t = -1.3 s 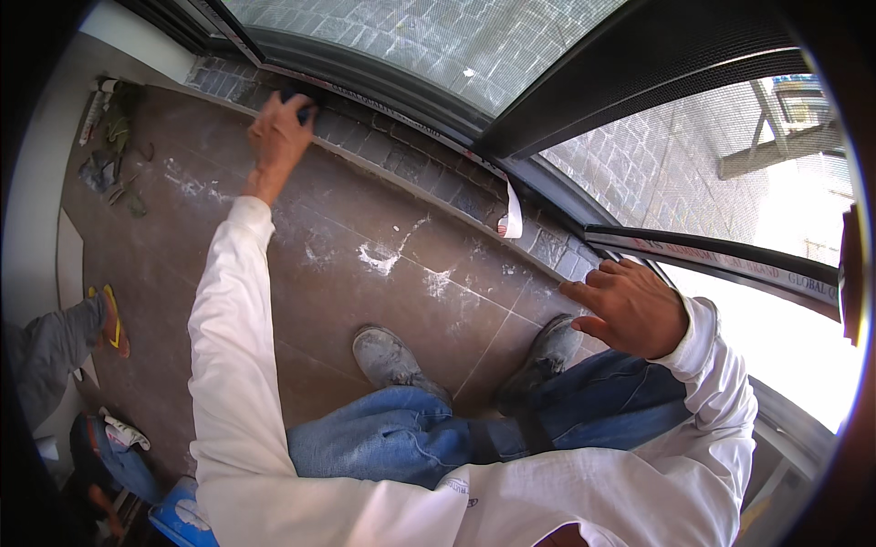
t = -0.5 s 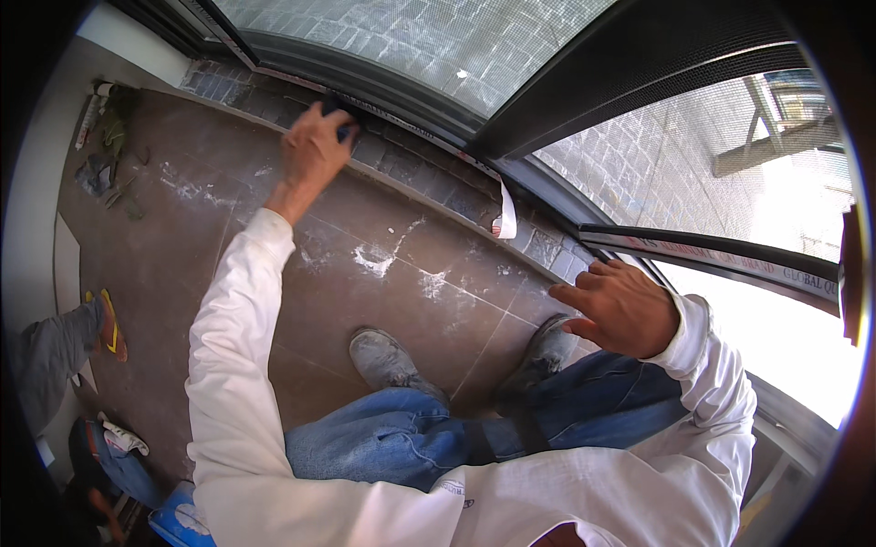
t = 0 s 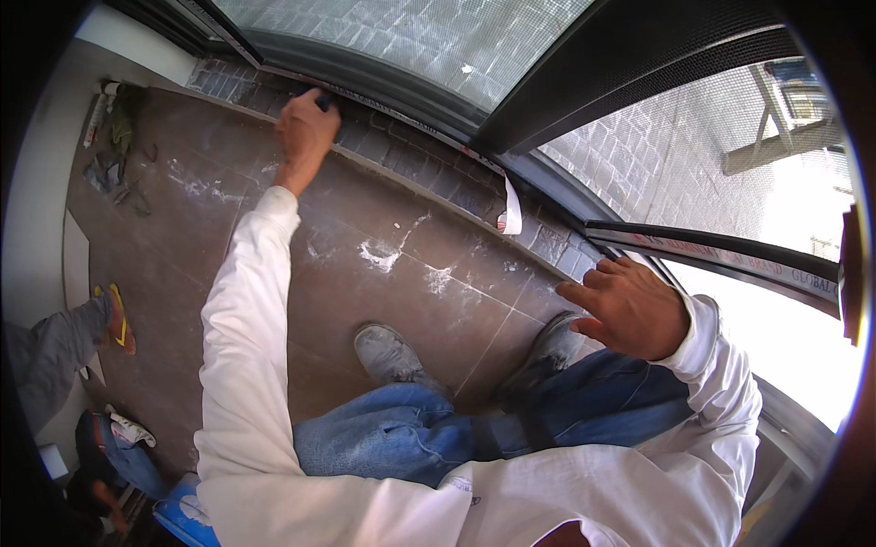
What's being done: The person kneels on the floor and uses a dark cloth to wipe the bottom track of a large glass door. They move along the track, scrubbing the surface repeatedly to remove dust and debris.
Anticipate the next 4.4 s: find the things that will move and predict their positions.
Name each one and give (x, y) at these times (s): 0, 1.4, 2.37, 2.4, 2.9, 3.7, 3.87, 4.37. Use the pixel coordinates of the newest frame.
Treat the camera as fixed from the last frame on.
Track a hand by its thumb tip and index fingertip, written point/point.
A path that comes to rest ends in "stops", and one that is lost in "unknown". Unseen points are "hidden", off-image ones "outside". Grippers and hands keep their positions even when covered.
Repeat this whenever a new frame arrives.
dark blue cloth: (320, 101) (354, 123) (330, 116) (312, 112) (465, 193) (365, 131) (449, 193) (374, 158)
left hand: (329, 102)/(321, 99) (368, 130)/(363, 121) (348, 126)/(345, 121) (324, 114)/(320, 109) (464, 209)/(463, 202) (380, 142)/(373, 136) (451, 207)/(449, 200) (396, 181)/(389, 174)
right hand: (579, 331)/(576, 300) (578, 334)/(576, 303) (572, 332)/(568, 297) (572, 331)/(571, 300) (570, 333)/(560, 293) (575, 334)/(576, 304) (575, 345)/(565, 304) (591, 483)/(571, 443)

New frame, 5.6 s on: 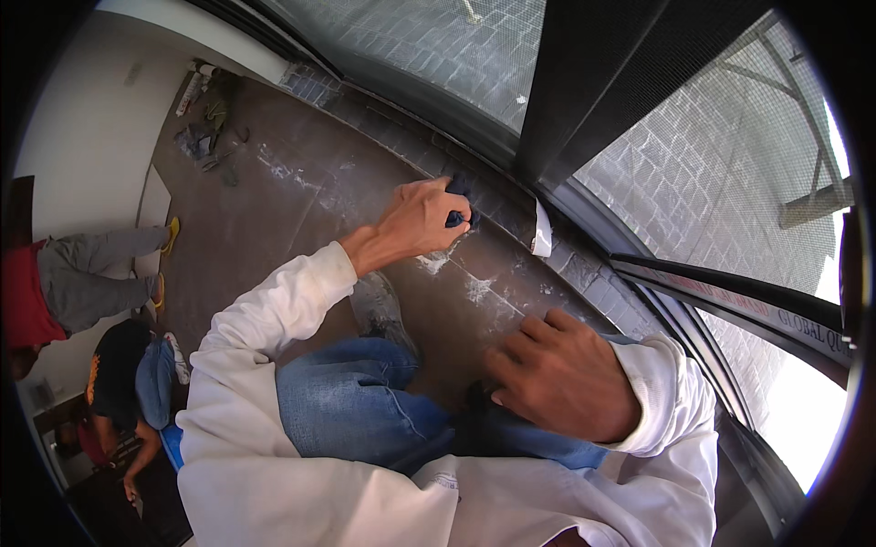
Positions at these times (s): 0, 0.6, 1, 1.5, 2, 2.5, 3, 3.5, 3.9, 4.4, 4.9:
dark blue cloth: (458, 202) (318, 104) (339, 96) (421, 132) (338, 88) (368, 101) (371, 101) (327, 84) (386, 113) (384, 101) (383, 89)
left hand: (463, 227)/(460, 217) (334, 110)/(329, 108) (354, 101)/(349, 99) (423, 151)/(423, 141) (346, 97)/(343, 89) (373, 107)/(371, 101) (378, 108)/(375, 103) (339, 89)/(337, 84) (393, 124)/(395, 117) (353, 83)/(350, 81) (385, 114)/(384, 100)
right hand: (503, 400)/(500, 363) (558, 391)/(572, 349) (492, 429)/(511, 376) (455, 350)/(443, 300) (485, 342)/(479, 285) (466, 330)/(461, 279) (465, 317)/(454, 265) (476, 322)/(470, 266) (461, 316)/(459, 261) (490, 321)/(476, 273) (504, 326)/(488, 273)

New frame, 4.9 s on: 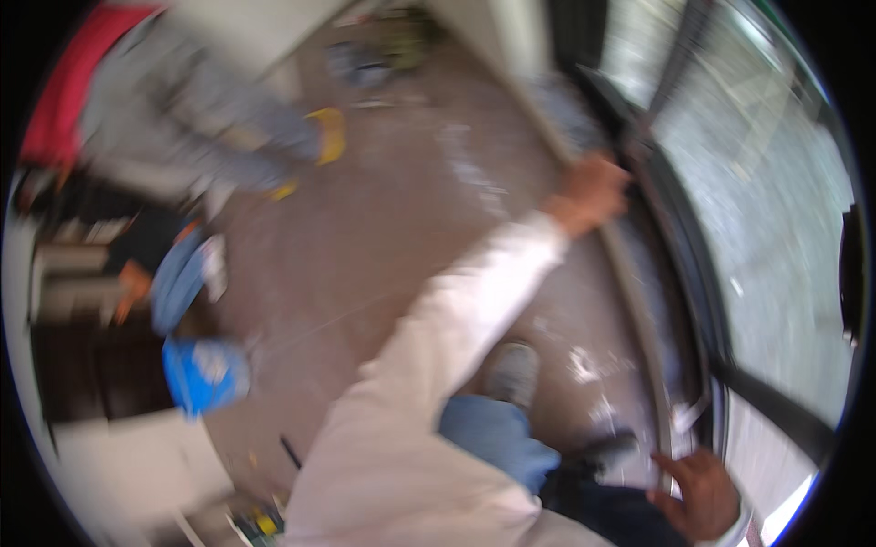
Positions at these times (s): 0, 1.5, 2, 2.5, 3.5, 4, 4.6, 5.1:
dark blue cloth: (626, 172) (583, 133) (569, 123) (554, 107) (572, 125) (568, 119) (558, 104) (542, 107)
left hand: (615, 199)/(619, 182) (593, 144)/(591, 135) (586, 138)/(582, 130) (560, 117)/(561, 110) (580, 132)/(577, 125) (573, 138)/(571, 130) (570, 121)/(566, 114) (557, 125)/(553, 120)
right hand: (649, 504)/(661, 461) (652, 503)/(667, 466) (651, 504)/(665, 467) (658, 501)/(673, 463) (653, 501)/(670, 464) (652, 503)/(669, 467) (640, 518)/(657, 481) (638, 515)/(656, 476)

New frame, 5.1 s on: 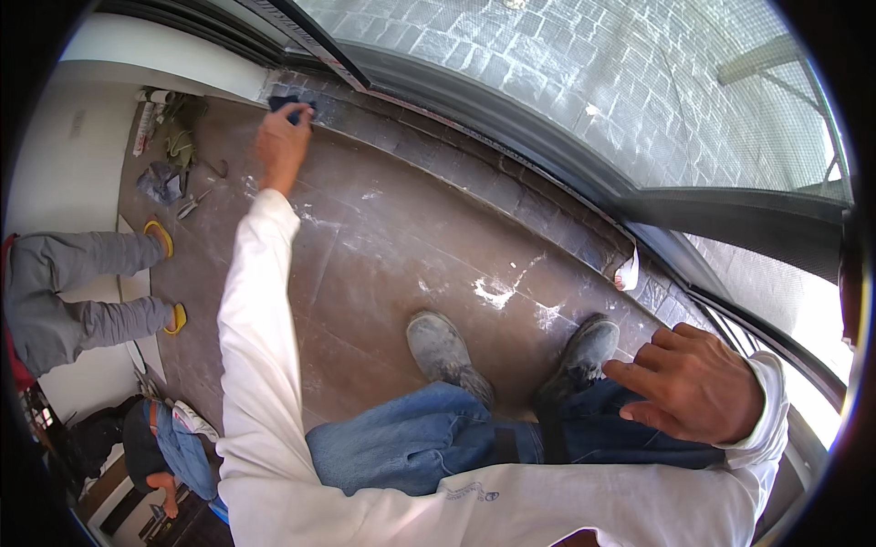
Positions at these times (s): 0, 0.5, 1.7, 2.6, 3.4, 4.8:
dark blue cloth: (290, 108) (308, 119) (298, 120) (304, 124) (323, 129) (314, 100)
left hand: (314, 111)/(309, 110) (328, 123)/(322, 121) (321, 123)/(316, 118) (325, 132)/(319, 124) (344, 130)/(336, 126) (330, 109)/(325, 105)

